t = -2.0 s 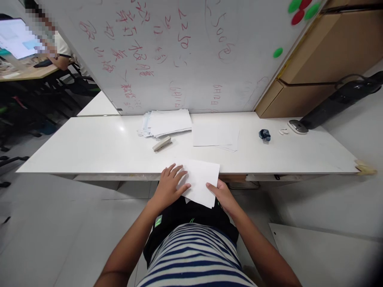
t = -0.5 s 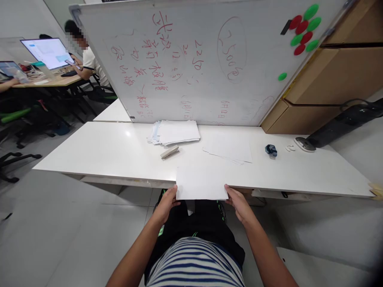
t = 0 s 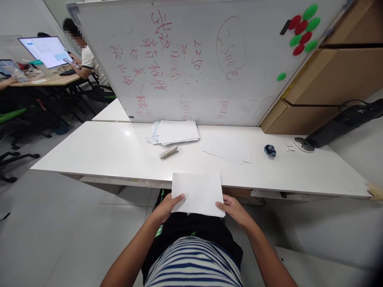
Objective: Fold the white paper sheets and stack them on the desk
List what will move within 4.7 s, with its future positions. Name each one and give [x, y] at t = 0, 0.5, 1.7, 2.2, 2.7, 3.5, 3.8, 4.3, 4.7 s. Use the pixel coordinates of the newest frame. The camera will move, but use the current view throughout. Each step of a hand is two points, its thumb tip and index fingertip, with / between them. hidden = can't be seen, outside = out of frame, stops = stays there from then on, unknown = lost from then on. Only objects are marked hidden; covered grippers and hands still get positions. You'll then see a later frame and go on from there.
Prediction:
white paper sheets: [197, 194] [203, 156] [204, 183] [203, 179] [202, 179] [204, 177] stops
beige stapler: [169, 152] [169, 152] [174, 159] [176, 157] stops
left hand: [184, 194]/[187, 194] [188, 167]/[188, 163] [178, 151]/[175, 160] [183, 147]/[181, 151] [184, 148]/[183, 148] stops
right hand: [217, 202]/[212, 198] [217, 168]/[215, 166] [217, 187]/[217, 184] [215, 184]/[216, 180] stops

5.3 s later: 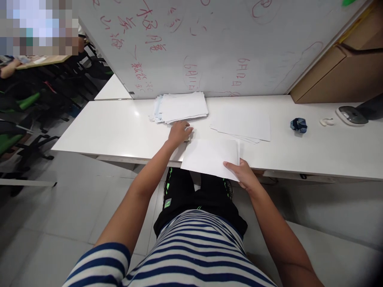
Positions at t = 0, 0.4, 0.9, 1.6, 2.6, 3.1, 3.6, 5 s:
white paper sheets: [211, 156] [210, 158] [224, 163] [224, 143] [183, 107] stops
white paper sheets: [242, 124] [242, 124] [242, 124] [242, 124] [242, 124] [238, 125] [236, 124] [227, 158]
left hand: [191, 128]/[189, 127] [191, 128]/[191, 127] [190, 126]/[189, 127] [189, 127]/[189, 126] [188, 126]/[188, 127] [189, 126]/[188, 127] [188, 126]/[188, 127] [217, 180]/[220, 167]
right hand: [223, 162]/[224, 159] [223, 162]/[224, 159] [236, 169]/[238, 166] [234, 149]/[236, 147] [228, 137]/[232, 126] [230, 134]/[230, 130] [243, 132]/[239, 130] [242, 178]/[238, 181]

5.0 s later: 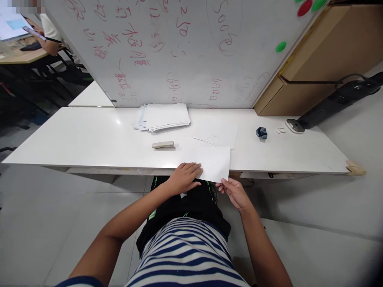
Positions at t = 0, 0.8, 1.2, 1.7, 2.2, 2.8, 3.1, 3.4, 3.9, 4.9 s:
white paper sheets: [209, 163] [211, 162] [208, 158] [206, 160] [204, 166] [200, 174] [204, 162] [203, 149] [206, 155] [197, 160]
left hand: [200, 183]/[203, 171] [195, 162]/[192, 170] [189, 158]/[186, 163] [186, 155]/[187, 153] [201, 180]/[198, 169] [169, 173]/[170, 172] [179, 167]/[183, 162] [183, 154]/[185, 152] [178, 156]/[180, 150] [173, 135]/[172, 131]
right hand: [222, 179]/[219, 183] [224, 177]/[220, 189] [220, 181]/[216, 186] [215, 184]/[213, 189] [227, 178]/[209, 183] [219, 179]/[215, 173] [217, 173]/[217, 169] [212, 158]/[215, 156] [217, 163]/[220, 159] [207, 164]/[207, 162]

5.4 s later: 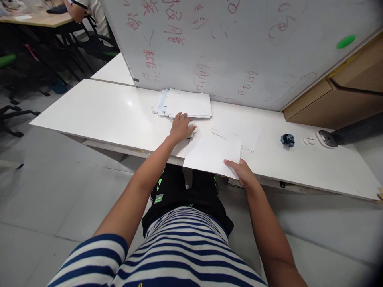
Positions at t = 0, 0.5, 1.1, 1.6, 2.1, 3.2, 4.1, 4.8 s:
white paper sheets: [214, 153] [213, 154] [214, 152] [222, 162] [224, 163] [222, 168] [219, 167] [206, 118]
left hand: [194, 127]/[192, 121] [194, 127]/[192, 121] [195, 129]/[193, 124] [193, 123]/[190, 121] [194, 129]/[197, 127] [193, 147]/[195, 148] [191, 145]/[191, 148] [166, 125]/[166, 125]
right hand: [224, 160]/[224, 159] [223, 160]/[223, 159] [223, 160]/[224, 159] [233, 166]/[234, 164] [236, 168]/[238, 166] [235, 171]/[235, 167] [232, 169]/[233, 166] [217, 122]/[219, 120]

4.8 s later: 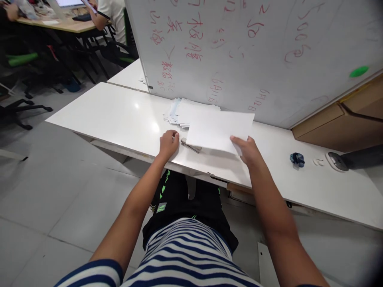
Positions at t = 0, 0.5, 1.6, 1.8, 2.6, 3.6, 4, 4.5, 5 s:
white paper sheets: [218, 131] [199, 115] stops
white paper sheets: hidden hidden [237, 158] [229, 173] [218, 172] [221, 171] [220, 172] [220, 174] [226, 170]
left hand: [177, 134]/[178, 133] [187, 142]/[183, 141] [185, 141]/[179, 142] [184, 139]/[179, 139] [214, 183]/[223, 175] [227, 194]/[225, 176] [229, 195]/[227, 177] [232, 191]/[223, 181] [224, 169]/[218, 164]
right hand: [229, 136]/[231, 134] [217, 117]/[226, 111] [247, 160]/[244, 156] [224, 179]/[220, 175] [246, 187]/[236, 186] [239, 189]/[231, 188] [235, 186]/[232, 192] [234, 189]/[227, 187] [236, 193]/[229, 193]

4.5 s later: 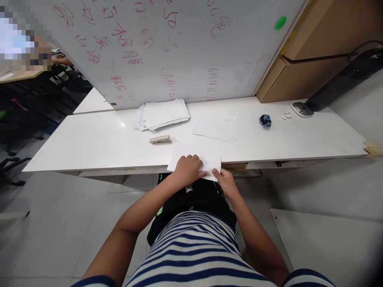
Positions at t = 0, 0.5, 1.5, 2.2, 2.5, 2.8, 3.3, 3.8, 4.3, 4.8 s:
white paper sheets: [196, 161] [199, 156] [196, 152] [192, 150] [196, 154] [195, 161] [190, 178] [195, 140] [189, 153] [194, 159]
left hand: [208, 172]/[200, 167] [194, 155]/[189, 153] [205, 167]/[206, 158] [176, 141]/[176, 146] [192, 155]/[189, 151] [172, 153]/[179, 157] [174, 179]/[180, 179] [177, 150]/[180, 152] [171, 151]/[174, 145] [167, 130]/[168, 126]
right hand: [212, 170]/[209, 171] [214, 173]/[210, 175] [209, 170]/[208, 169] [215, 176]/[215, 179] [219, 172]/[215, 178] [222, 160]/[213, 171] [210, 178]/[206, 177] [204, 148]/[205, 146] [204, 163]/[204, 161] [205, 165]/[205, 163]

